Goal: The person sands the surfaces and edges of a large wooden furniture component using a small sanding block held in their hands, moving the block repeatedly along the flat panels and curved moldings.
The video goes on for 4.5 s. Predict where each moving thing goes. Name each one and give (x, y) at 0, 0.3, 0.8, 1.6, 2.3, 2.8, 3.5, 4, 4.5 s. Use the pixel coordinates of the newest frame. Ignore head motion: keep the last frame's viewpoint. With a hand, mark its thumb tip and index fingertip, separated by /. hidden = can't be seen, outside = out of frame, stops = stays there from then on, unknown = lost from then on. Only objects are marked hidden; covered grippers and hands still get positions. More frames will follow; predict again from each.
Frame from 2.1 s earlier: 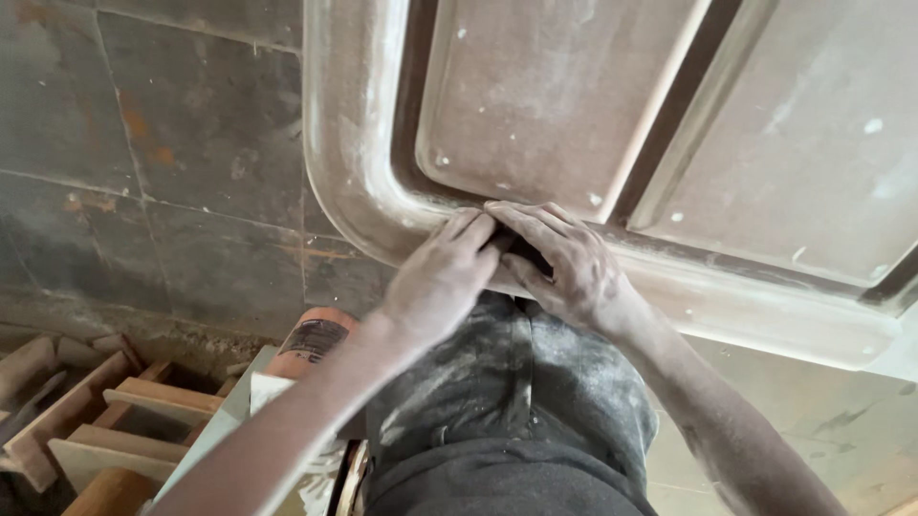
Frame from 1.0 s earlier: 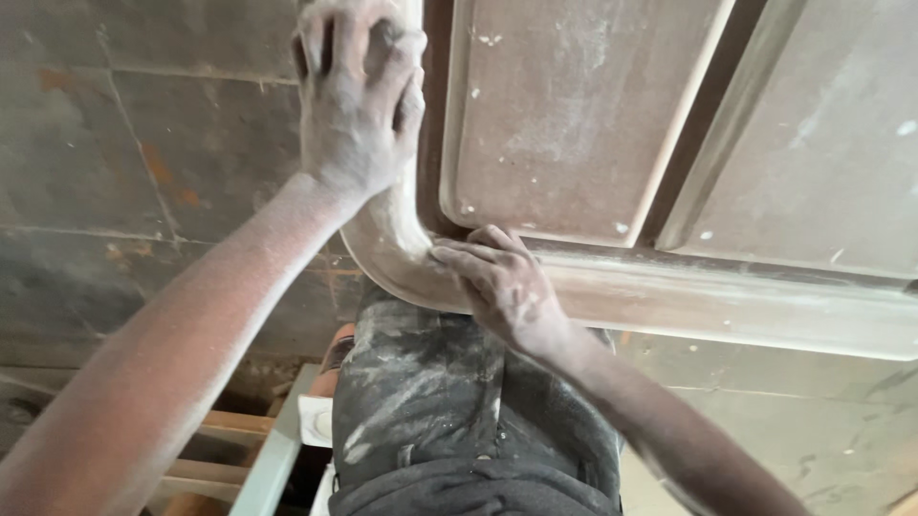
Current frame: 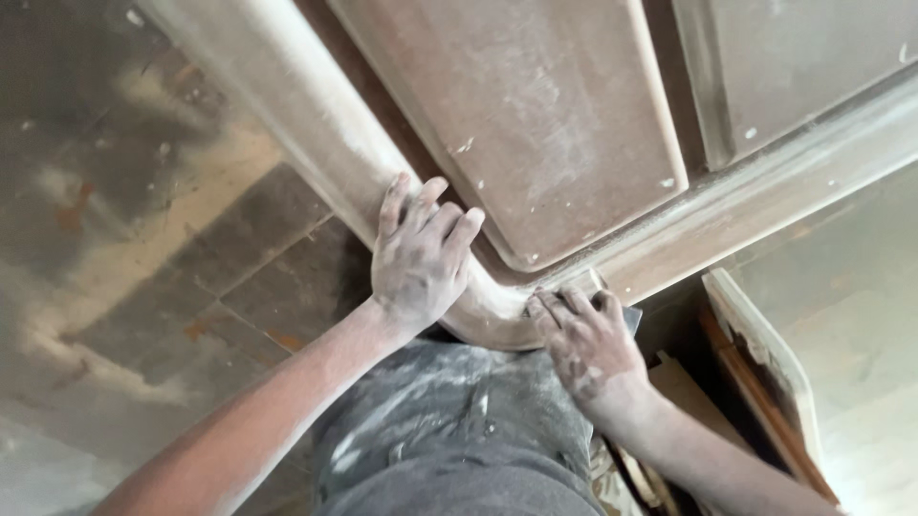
small dark gray sandpaper block: (631, 318) (498, 278) (484, 268) (502, 289) (455, 180) (456, 234) outside outside hidden
left hand: (457, 237)/(470, 219) (465, 240)/(483, 223) (413, 200)/(442, 178) (416, 170)/(464, 148) outside outside outside unknown
right hand: (555, 329)/(525, 290) (514, 295)/(502, 271) (485, 291)/(490, 273) (547, 310)/(537, 292) (478, 194)/(477, 155) (451, 244)/(447, 213) outside outside outside

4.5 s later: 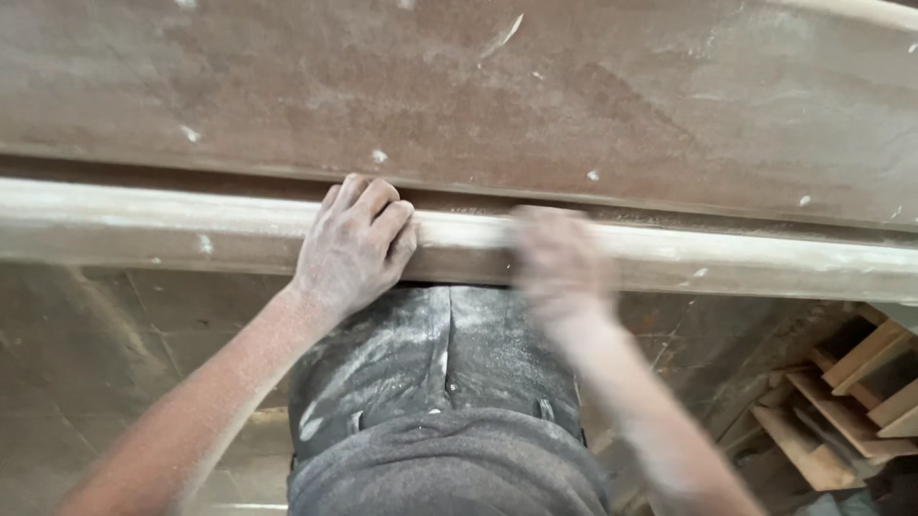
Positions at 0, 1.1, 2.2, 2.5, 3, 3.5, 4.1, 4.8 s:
small dark gray sandpaper block: hidden (280, 215) (434, 236) (299, 226) (261, 228) (226, 207) (40, 193) (208, 211)
left hand: (413, 226)/(404, 216) (146, 209)/(150, 193) outside (71, 222)/(89, 197) (126, 238)/(140, 214) (74, 198)/(79, 167) outside outside
right hand: (573, 223)/(542, 226) (383, 211)/(341, 191) (457, 240)/(438, 228) (323, 262)/(301, 209) (279, 244)/(261, 187) (344, 234)/(308, 194) (86, 205)/(95, 210) (182, 192)/(183, 203)

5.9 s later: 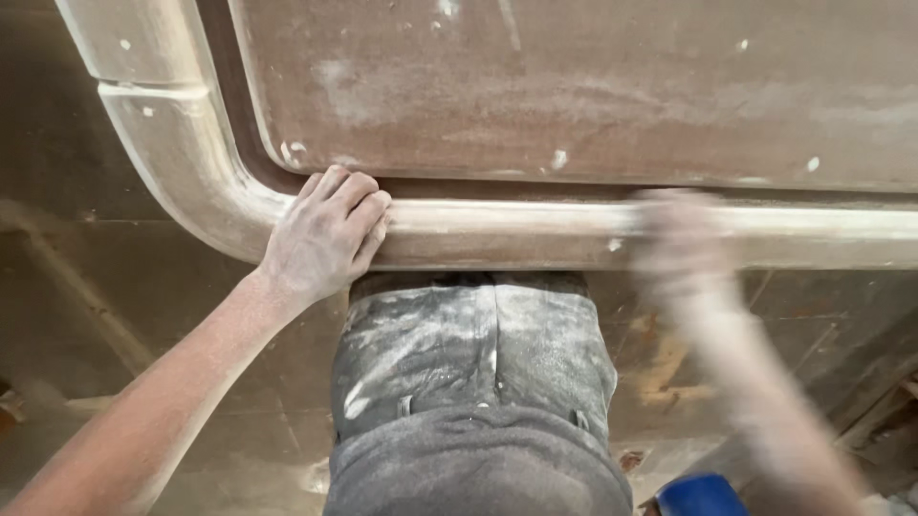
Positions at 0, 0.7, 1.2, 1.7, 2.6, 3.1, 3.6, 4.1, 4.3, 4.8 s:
small dark gray sandpaper block: hidden (564, 213) (616, 233) (455, 214) (374, 204) (328, 198) (288, 203) (413, 202) (325, 203) (326, 223)
left hand: (383, 219)/(383, 203) (387, 192)/(387, 167) (387, 205)/(383, 184) (351, 207)/(347, 184) (183, 122)/(159, 91) (178, 111)/(160, 85) (190, 129)/(190, 107) (181, 123)/(194, 116) (179, 123)/(186, 112) (180, 122)/(180, 106)
right hand: (695, 189)/(683, 196) (559, 248)/(560, 213) (546, 281)/(571, 234) (513, 212)/(487, 219) (397, 201)/(392, 179) (289, 219)/(278, 186) (297, 209)/(290, 187) (379, 212)/(368, 193) (281, 224)/(279, 180) (318, 258)/(289, 197)

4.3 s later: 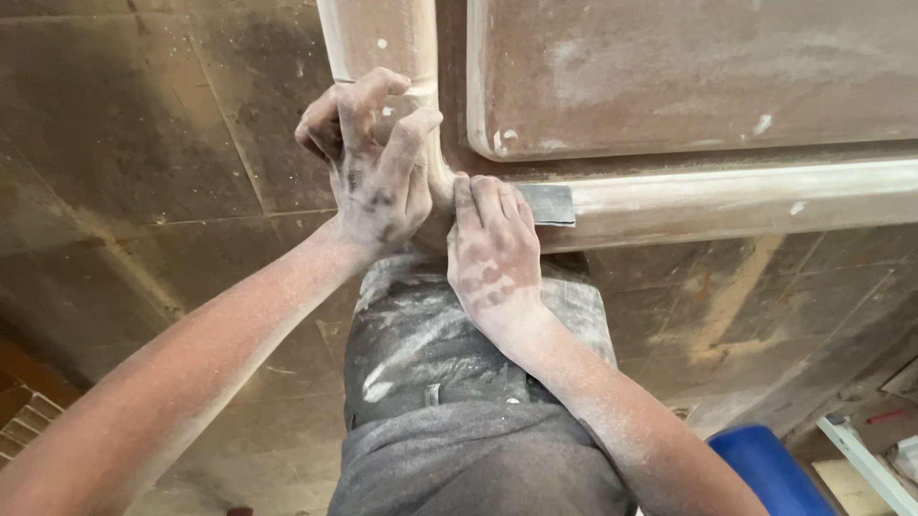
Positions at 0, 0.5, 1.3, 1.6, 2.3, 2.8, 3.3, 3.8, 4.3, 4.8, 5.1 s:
small dark gray sandpaper block: (534, 204) (530, 223) (467, 69) outside (464, 9) outside outside outside hidden hidden hidden
left hand: (421, 140)/(435, 129) (425, 139)/(437, 123) outside unknown
right hand: (481, 228)/(491, 185) (520, 258)/(496, 201) (445, 91)/(446, 13) outside (455, 25)/outside outside outside unknown

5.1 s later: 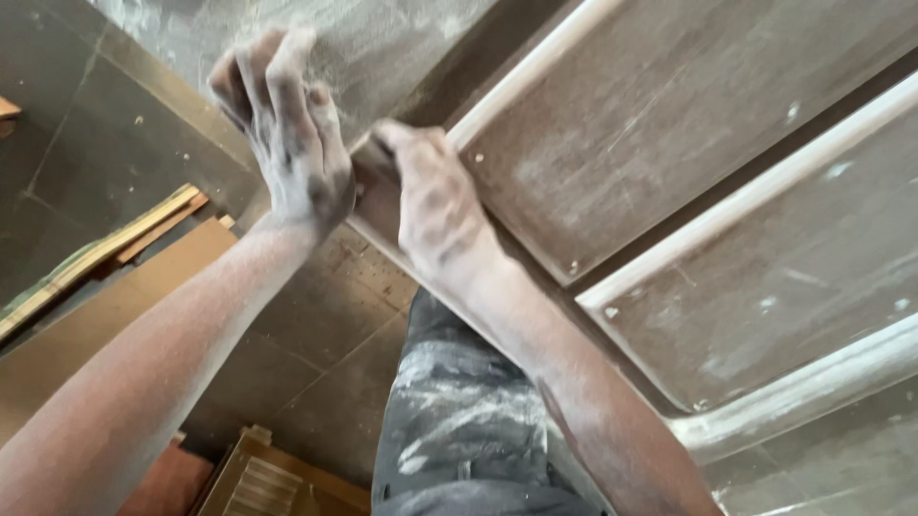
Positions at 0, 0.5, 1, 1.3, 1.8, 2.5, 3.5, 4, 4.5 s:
small dark gray sandpaper block: (384, 149) (434, 185) (391, 149) (394, 161) (521, 285) (639, 400) (533, 320) (602, 377) (584, 413)
left hand: (314, 86)/(306, 41) (310, 79)/(314, 41) (308, 72)/(317, 45) (306, 89)/(320, 72) (369, 117)/(393, 93) (612, 417)/(675, 389) (505, 315)/(534, 303) (574, 379)/(650, 385) (602, 430)/(615, 412)
right hand: (430, 179)/(391, 139) (458, 209)/(420, 163) (426, 187)/(391, 136) (438, 202)/(397, 154) (516, 308)/(500, 281) (637, 410)/(631, 396) (796, 383)/(841, 369) (771, 409)/(785, 398) (729, 437)/(750, 431)

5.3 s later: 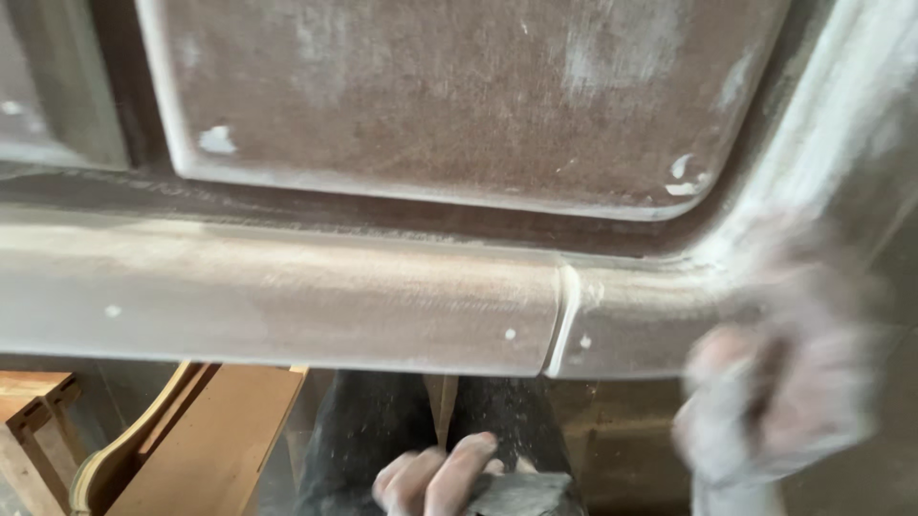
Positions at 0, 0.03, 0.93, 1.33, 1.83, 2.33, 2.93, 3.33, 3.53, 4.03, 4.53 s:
small dark gray sandpaper block: (514, 494) (521, 496) outside outside outside outside outside outside outside outside outside
left hand: (517, 455)/(482, 446) (520, 479)/(497, 467) unknown
right hand: (631, 342)/(681, 247) (602, 380)/(633, 276) outside outside outside outside outside outside outside outside outside

